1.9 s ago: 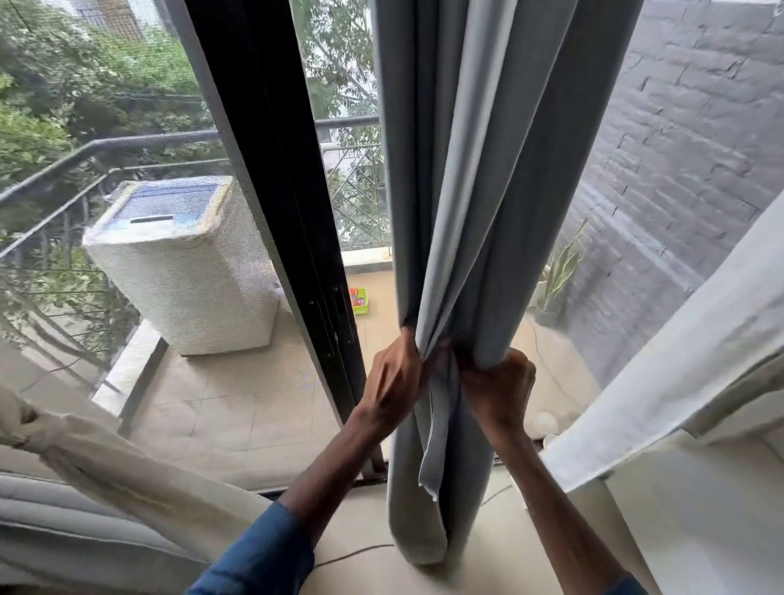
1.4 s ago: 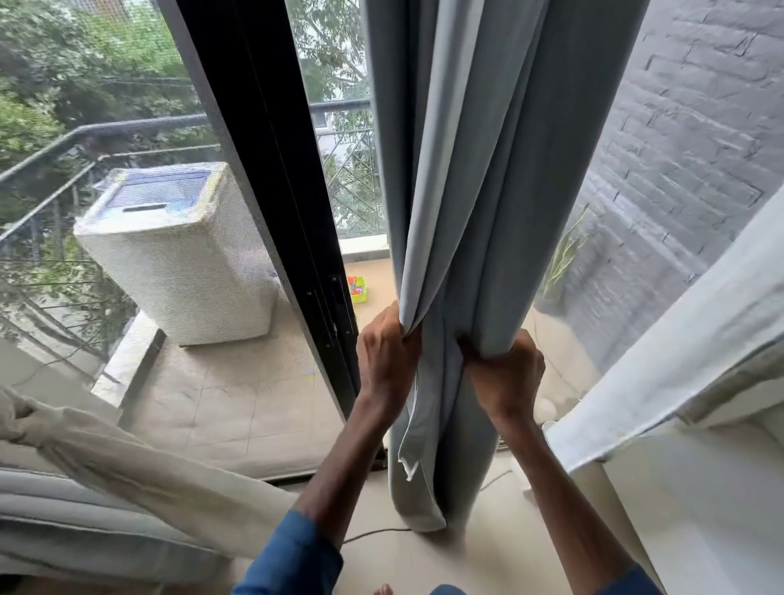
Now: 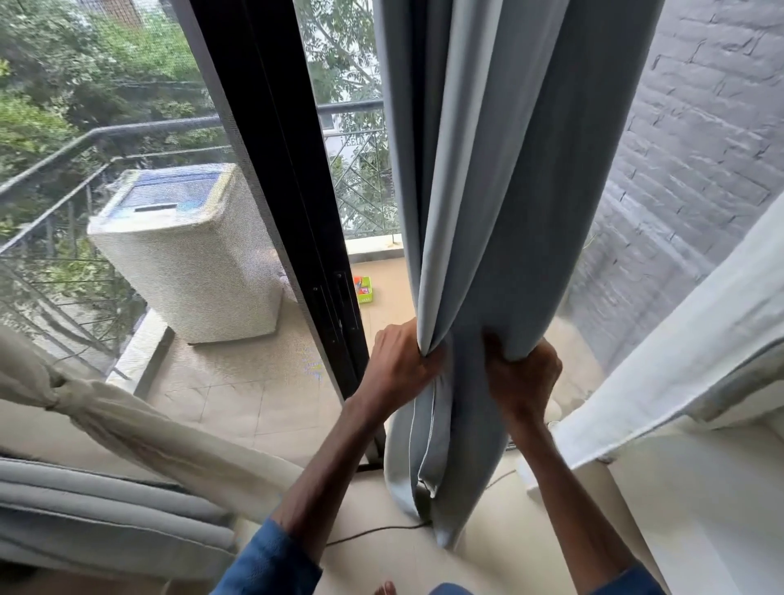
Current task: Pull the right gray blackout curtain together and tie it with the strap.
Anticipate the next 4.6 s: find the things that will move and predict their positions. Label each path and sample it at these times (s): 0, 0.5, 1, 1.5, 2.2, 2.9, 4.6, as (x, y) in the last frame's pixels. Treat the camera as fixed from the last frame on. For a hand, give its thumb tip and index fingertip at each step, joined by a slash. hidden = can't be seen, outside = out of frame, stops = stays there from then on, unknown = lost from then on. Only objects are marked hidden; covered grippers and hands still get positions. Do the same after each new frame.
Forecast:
gray blackout curtain: (484, 239) (478, 242) (462, 244) (451, 238) (459, 245) (461, 241) (494, 217)
gray fabric tie strap: (434, 448) (454, 464) (402, 450) (392, 407) (450, 447) (489, 457) (477, 347)
left hand: (434, 341)/(419, 353) (446, 349)/(435, 359) (456, 327)/(434, 353) (438, 329)/(422, 340) (458, 323)/(447, 323) (455, 320)/(442, 308) (483, 325)/(467, 317)
right hand: (490, 330)/(507, 357) (444, 355)/(444, 339) (429, 402)/(425, 313) (484, 328)/(486, 347) (454, 364)/(438, 337) (486, 364)/(464, 343) (477, 341)/(473, 336)

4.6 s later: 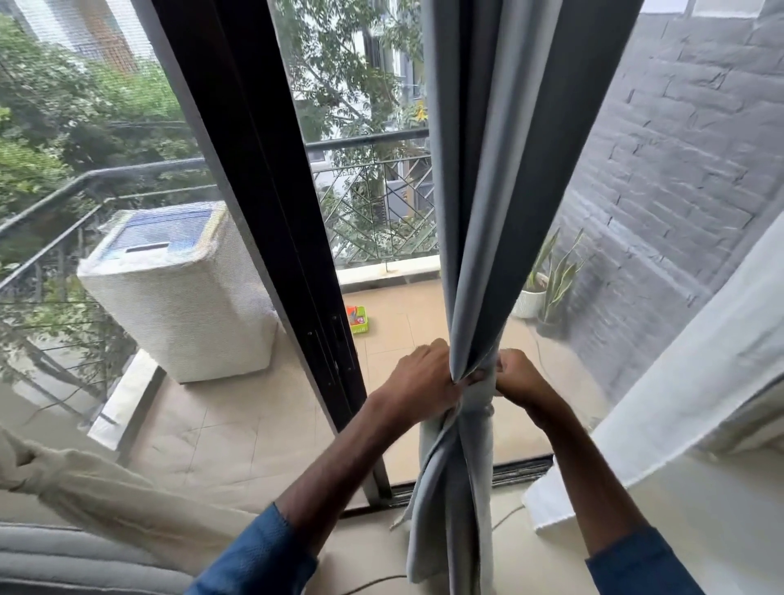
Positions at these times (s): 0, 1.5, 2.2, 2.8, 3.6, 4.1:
gray blackout curtain: (488, 258) (433, 278) (458, 280) (466, 278) stops
gray fabric tie strap: (478, 390) (467, 412) (492, 397) (488, 395) (470, 418) (475, 430)
left hand: (484, 370)/(466, 360) (446, 355)/(432, 367) (472, 363)/(453, 378) (467, 370)/(458, 380) (451, 381)/(456, 384) (453, 387)/(455, 391)
right hand: (478, 383)/(473, 379) (517, 422)/(507, 412) (503, 351)/(518, 345) (494, 358)/(514, 334) (477, 389)/(455, 374) (483, 403)/(472, 403)

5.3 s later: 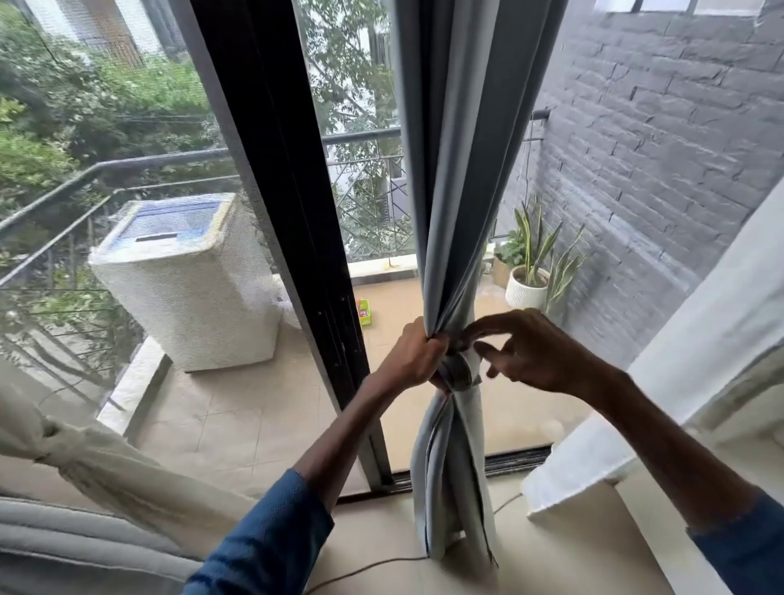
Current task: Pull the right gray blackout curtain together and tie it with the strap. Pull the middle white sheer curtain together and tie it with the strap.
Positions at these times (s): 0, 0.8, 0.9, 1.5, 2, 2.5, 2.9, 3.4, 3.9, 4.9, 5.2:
gray fabric tie strap: (457, 366) (455, 372) (455, 377) (473, 372) (436, 362) (444, 376) (444, 376) hidden hidden hidden hidden
white sheer curtain: (710, 331) (710, 331) (710, 331) (710, 331) (710, 331) (710, 331) (710, 331) (710, 331) (710, 331) hidden outside
left hand: (439, 340)/(440, 348) (427, 337)/(423, 351) (425, 337)/(429, 348) (455, 349)/(429, 350) (475, 360)/(491, 378) (575, 358)/(553, 340) outside outside unknown
right hand: (479, 349)/(462, 346) (461, 396)/(464, 397) (464, 408)/(465, 408) (478, 402)/(478, 391) (529, 401)/(532, 389) (649, 406)/(655, 390) outside outside unknown

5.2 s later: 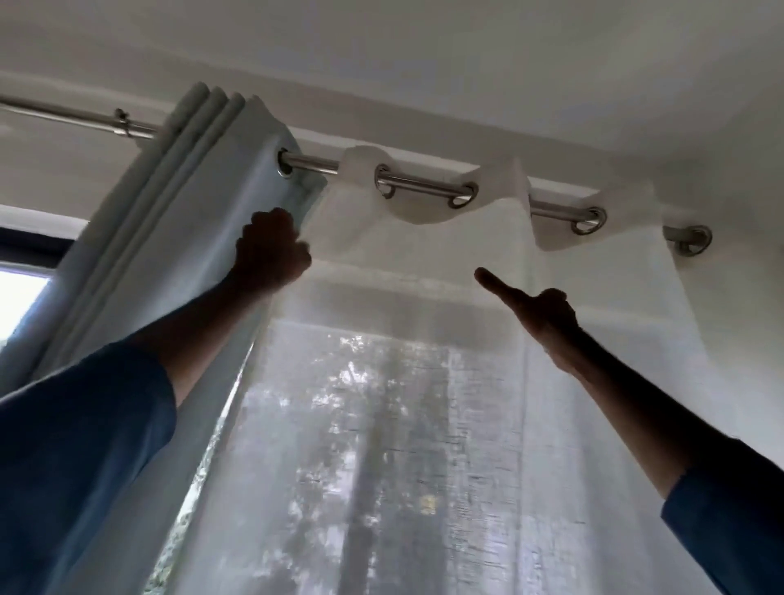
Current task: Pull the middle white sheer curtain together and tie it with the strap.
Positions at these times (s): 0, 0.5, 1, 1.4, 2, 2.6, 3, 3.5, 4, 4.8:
white sheer curtain: (441, 380) (472, 374) (508, 377) (538, 384) (523, 400) (527, 417) (509, 420) (494, 394) (490, 392) (520, 436)
left hand: (298, 249)/(286, 243) (334, 265)/(355, 263) (370, 287)/(380, 292) (405, 298)/(384, 304) (386, 295)/(379, 258) (359, 304)/(368, 310) (371, 322)/(386, 325) (369, 311)/(385, 309) (369, 310)/(387, 309) (397, 319)/(384, 313)
right hand: (477, 273)/(528, 305) (439, 275)/(443, 265) (410, 310)/(408, 323) (372, 321)/(378, 328) (522, 332)/(585, 343) (389, 291)/(389, 298) (417, 321)/(433, 308) (461, 264)/(497, 259) (439, 253)/(449, 270) (391, 349)/(406, 366)

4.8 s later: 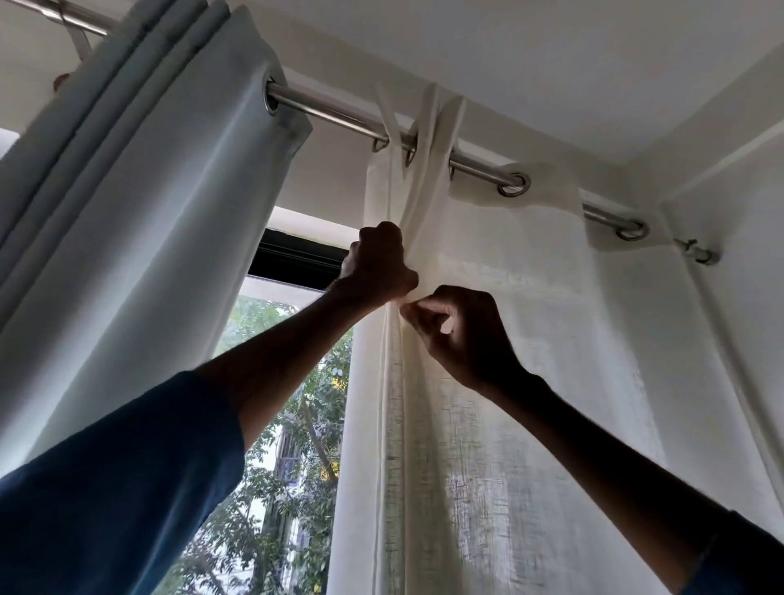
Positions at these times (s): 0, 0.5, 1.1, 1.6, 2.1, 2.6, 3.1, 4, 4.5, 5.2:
white sheer curtain: (490, 399) (494, 368) (437, 379) (446, 399) (455, 386) (428, 373) (384, 400) (388, 515) (397, 459) (405, 508)
left hand: (403, 279)/(394, 271) (396, 284)/(388, 274) (376, 275)/(363, 278) (384, 275)/(374, 291) (395, 298)/(391, 268) (377, 289)/(374, 235) (355, 320)/(340, 323) (402, 344)/(375, 341) (394, 362)/(383, 344) (381, 410)/(354, 398)
right hand: (405, 308)/(415, 325) (533, 319)/(590, 340) (383, 278)/(389, 292) (396, 308)/(394, 310) (484, 315)/(502, 301) (452, 297)/(452, 301) (416, 335)/(409, 330) (359, 421)/(371, 439) (418, 365)/(432, 374) (413, 443)/(416, 433)

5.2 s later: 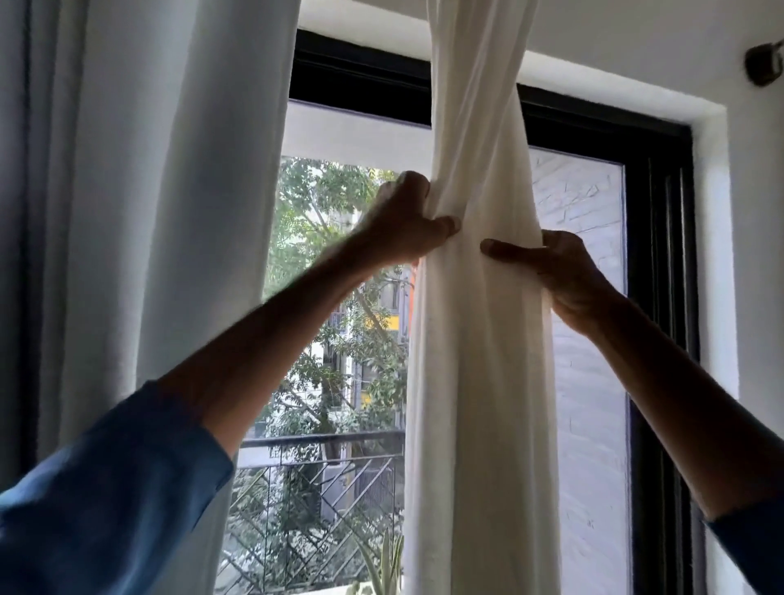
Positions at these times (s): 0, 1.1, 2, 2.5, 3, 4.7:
white sheer curtain: (480, 307) (483, 468) hidden hidden outside outside
left hand: (456, 220)/(426, 211) (520, 237)/(478, 273) unknown
right hand: (490, 251)/(488, 245) (451, 368)/(457, 302) unknown

